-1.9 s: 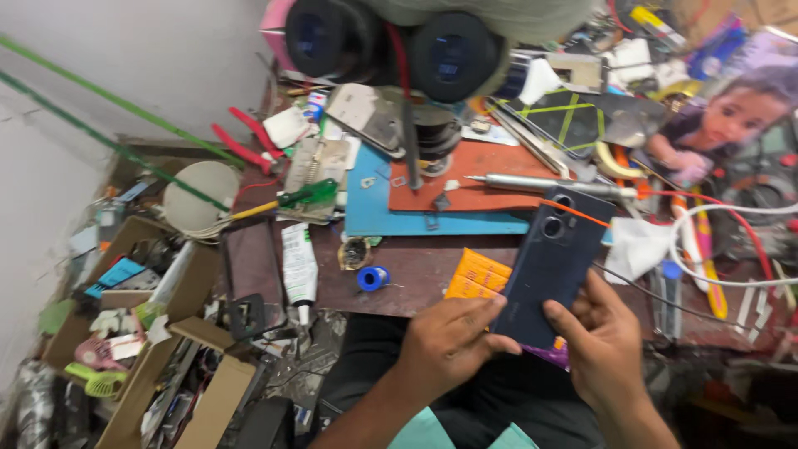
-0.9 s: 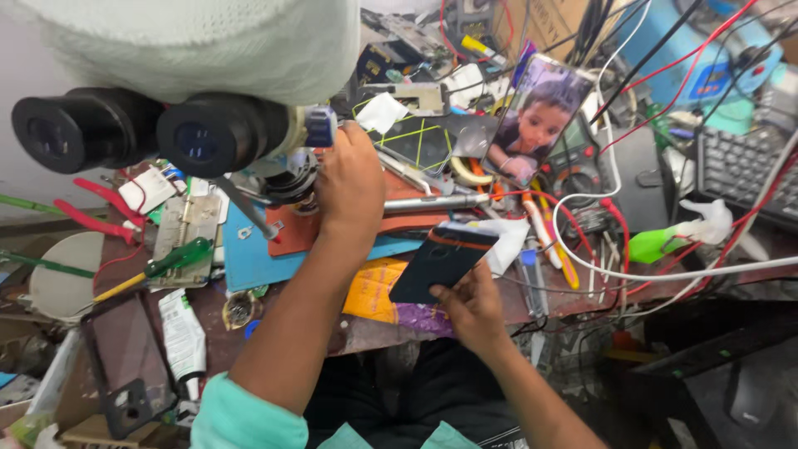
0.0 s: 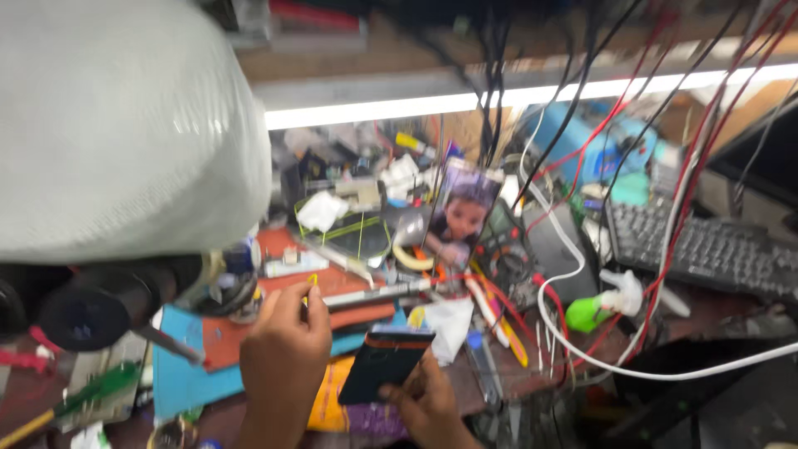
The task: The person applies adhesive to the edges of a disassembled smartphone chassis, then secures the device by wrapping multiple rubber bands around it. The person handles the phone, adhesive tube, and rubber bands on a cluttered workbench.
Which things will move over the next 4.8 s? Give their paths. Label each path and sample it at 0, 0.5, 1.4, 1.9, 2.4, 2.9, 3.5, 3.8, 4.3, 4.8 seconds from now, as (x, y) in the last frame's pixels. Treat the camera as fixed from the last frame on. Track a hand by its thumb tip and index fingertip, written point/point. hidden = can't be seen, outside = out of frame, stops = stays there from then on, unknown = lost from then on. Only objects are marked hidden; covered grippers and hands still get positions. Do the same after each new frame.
dark blue smartphone: (384, 367) (351, 385) (331, 429) outside (288, 427) outside outside outside outside outside
yellow rubber band: (312, 281) (367, 402) outside (415, 427) outside outside outside outside outside outside
left hand: (313, 298)/(310, 297) (361, 411)/(364, 407) outside outside (289, 448)/outside outside outside outside outside outside
right hand: (382, 385)/(400, 346) (363, 433)/(367, 370) outside outside/(393, 403) outside outside outside outside outside outside

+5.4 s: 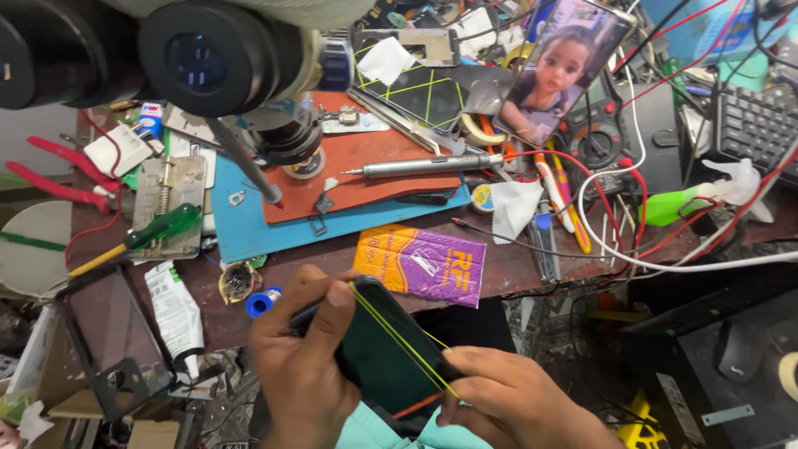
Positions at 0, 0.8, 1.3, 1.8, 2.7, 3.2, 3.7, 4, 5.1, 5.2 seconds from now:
dark blue smartphone: (380, 348) (391, 320) (411, 332) (371, 308) (394, 347) (371, 351) (403, 227) (398, 215) (396, 299) (415, 326)
yellow rubber band: (401, 339) (395, 310) (412, 324) (371, 300) (399, 345) (373, 356) (405, 235) (397, 227) (405, 307) (417, 346)
knotted yellow rubber band: hidden hidden hidden hidden hidden hidden (408, 112) (414, 120) (457, 212) (460, 224)
coil of yellow rubber bands: hidden hidden hidden hidden hidden (420, 111) (422, 97) (433, 102) (433, 111) (433, 111)
black phone with crisscrossed bands: (415, 94) (415, 94) (415, 94) (415, 94) (375, 118) (368, 133) stops
left hand: (340, 295)/(341, 287) (308, 268)/(322, 260) (358, 304)/(356, 290) (292, 277)/(309, 272) (341, 294)/(361, 290) (351, 265)/(371, 291) (413, 136)/(399, 132) (400, 116)/(403, 128) (412, 214)/(411, 217) (435, 246)/(435, 252)
right hand: (447, 426)/(452, 409) (484, 390)/(507, 323) (477, 359)/(464, 326) (435, 338)/(428, 289) (362, 145)/(396, 98) (436, 109)/(441, 108) (444, 99)/(435, 102) (446, 93)/(437, 97) (509, 182)/(496, 208) (502, 205)/(496, 233)

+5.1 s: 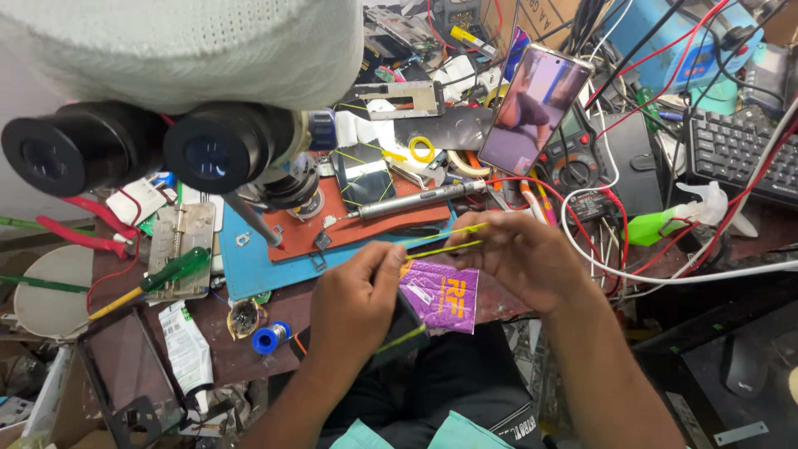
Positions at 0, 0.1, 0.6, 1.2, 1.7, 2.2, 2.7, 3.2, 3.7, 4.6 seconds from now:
dark blue smartphone: (393, 331) (412, 355) (398, 367) (452, 434) (438, 393) (426, 375) (316, 351) (318, 353) outside (459, 415)
yellow rubber band: (401, 338) (415, 374) (407, 371) hidden hidden (403, 368) (305, 381) (302, 386) (350, 401) (436, 430)
knotted yellow rubber band: (445, 246) (449, 257) (459, 369) (468, 376) (477, 383) (450, 352) (368, 396) (401, 367) (482, 416) (467, 403)
left hand: (403, 250)/(404, 251) (426, 279)/(429, 283) (350, 289)/(362, 322) (450, 416)/(461, 379) (434, 371)/(443, 351) (454, 381)/(434, 320) (245, 303)/(252, 298) (226, 301)/(248, 296) outside (459, 350)/(464, 335)
right hand: (492, 216)/(482, 241) (487, 238)/(482, 264) (440, 383)/(438, 351) (446, 414)/(435, 418) (453, 448)/(470, 343) (438, 383)/(446, 350) (475, 439)/outside (583, 407)/(557, 419) (508, 411)/(453, 406) (479, 391)/(460, 397)

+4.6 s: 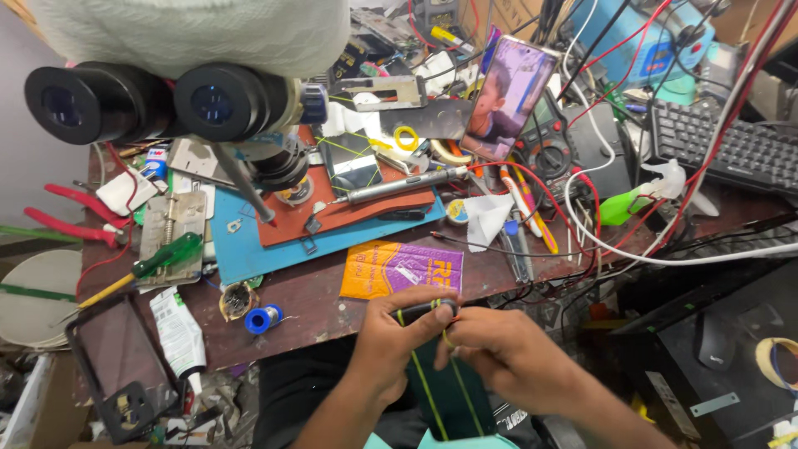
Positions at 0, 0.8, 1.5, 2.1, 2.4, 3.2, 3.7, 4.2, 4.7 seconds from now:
dark blue smartphone: (446, 374) (405, 355) (412, 343) (459, 346) (468, 350) (465, 344) (382, 271) (392, 257) (388, 256)
yellow rubber band: (425, 389) (393, 377) (402, 364) (467, 321) (470, 326) (466, 323) (385, 260) (391, 244) (390, 246)
knotted yellow rubber band: (454, 362) (424, 349) (418, 337) (464, 349) (471, 355) (467, 351) (389, 265) (403, 259) (399, 255)
small yellow rubber band loop: hidden hidden hidden hidden hidden hidden hidden (399, 146) (399, 200)
left hand: (445, 315)/(449, 303) (375, 283)/(377, 281) (347, 287)/(355, 283) (415, 411)/(401, 360) (427, 391)/(417, 369) (422, 386)/(422, 361) (368, 296)/(360, 285) (378, 292)/(386, 277) (391, 241)/(369, 217)
right hand: (464, 351)/(446, 356) (463, 409)/(466, 403) (470, 398)/(479, 343) (525, 348)/(534, 333) (524, 352)/(539, 339) (513, 339)/(524, 327) (467, 232)/(443, 199) (388, 147)/(392, 139) (407, 199)/(397, 202)

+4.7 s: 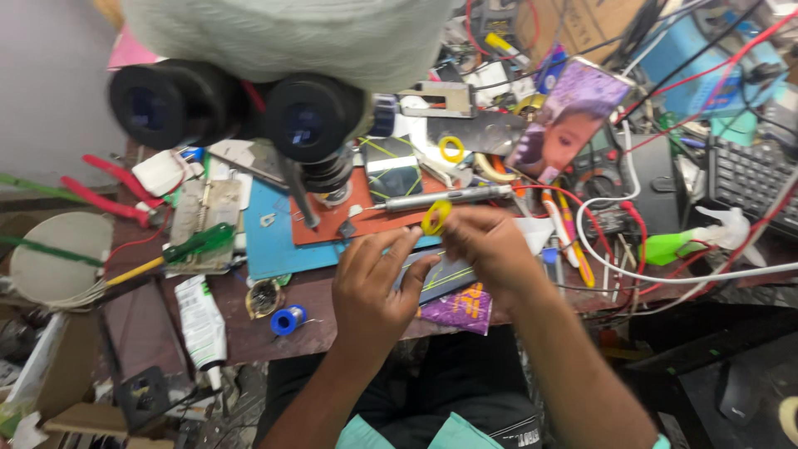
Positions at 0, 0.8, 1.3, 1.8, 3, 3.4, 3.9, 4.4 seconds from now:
dark blue smartphone: (430, 278) (430, 278) (430, 278) (430, 279) (437, 322) (432, 313) (450, 304) (461, 297)
knotted yellow rubber band: (446, 277) (446, 277) (446, 277) (446, 277) hidden hidden hidden (463, 293)
thin yellow rubber band: (429, 222) (371, 264) (471, 349) (507, 328) (469, 301) (448, 304) (453, 301) (482, 301)
small yellow rubber band loop: (438, 216) (408, 146) stops
left hand: (431, 263)/(412, 237) (379, 274)/(374, 269) (401, 352)/(399, 350) (403, 339)/(403, 283) (427, 347)/(418, 319) (426, 314)/(423, 296) (422, 321)/(426, 301) (422, 322)/(427, 300)
right hand: (449, 219)/(436, 219) (428, 185)/(428, 167) (549, 342)/(513, 362) (512, 337)/(496, 313) (468, 319)/(465, 296) (451, 316)/(453, 307) (456, 318)/(456, 298) (461, 342)/(485, 276)

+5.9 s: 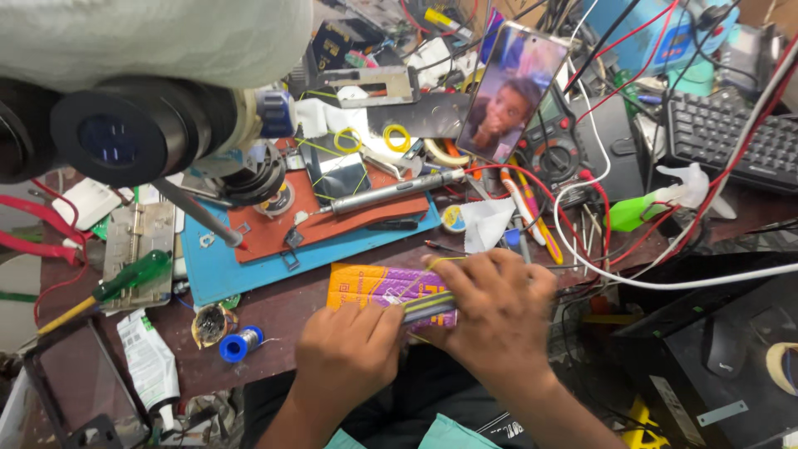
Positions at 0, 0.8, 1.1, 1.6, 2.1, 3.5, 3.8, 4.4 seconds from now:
dark blue smartphone: (421, 308) (351, 321) (449, 422) (483, 435) (427, 389) (402, 390) (421, 391) (466, 392)
yellow rubber band: hidden hidden (456, 395) hidden hidden hidden hidden (440, 378)
knotted yellow rubber band: (424, 303) (374, 325) outside outside (433, 404) (425, 408) (435, 401) (454, 388)
thin yellow rubber band: (418, 281) (433, 366) (470, 396) (474, 415) (487, 438) (427, 390) (449, 386) (488, 387)
left hand: (399, 328)/(396, 312) (340, 333)/(328, 323) (438, 423)/(454, 435) outside/(460, 414) (427, 405)/(382, 400) (424, 420)/(414, 351) (419, 417)/(420, 358) (412, 423)/(388, 393)
right hand: (413, 324)/(432, 258) (566, 381)/(519, 384) (503, 431)/(481, 392) (508, 445)/(508, 436) (570, 399)/(517, 400) (469, 415)/(477, 358) (465, 399)/(460, 368) (521, 398)/(526, 373)

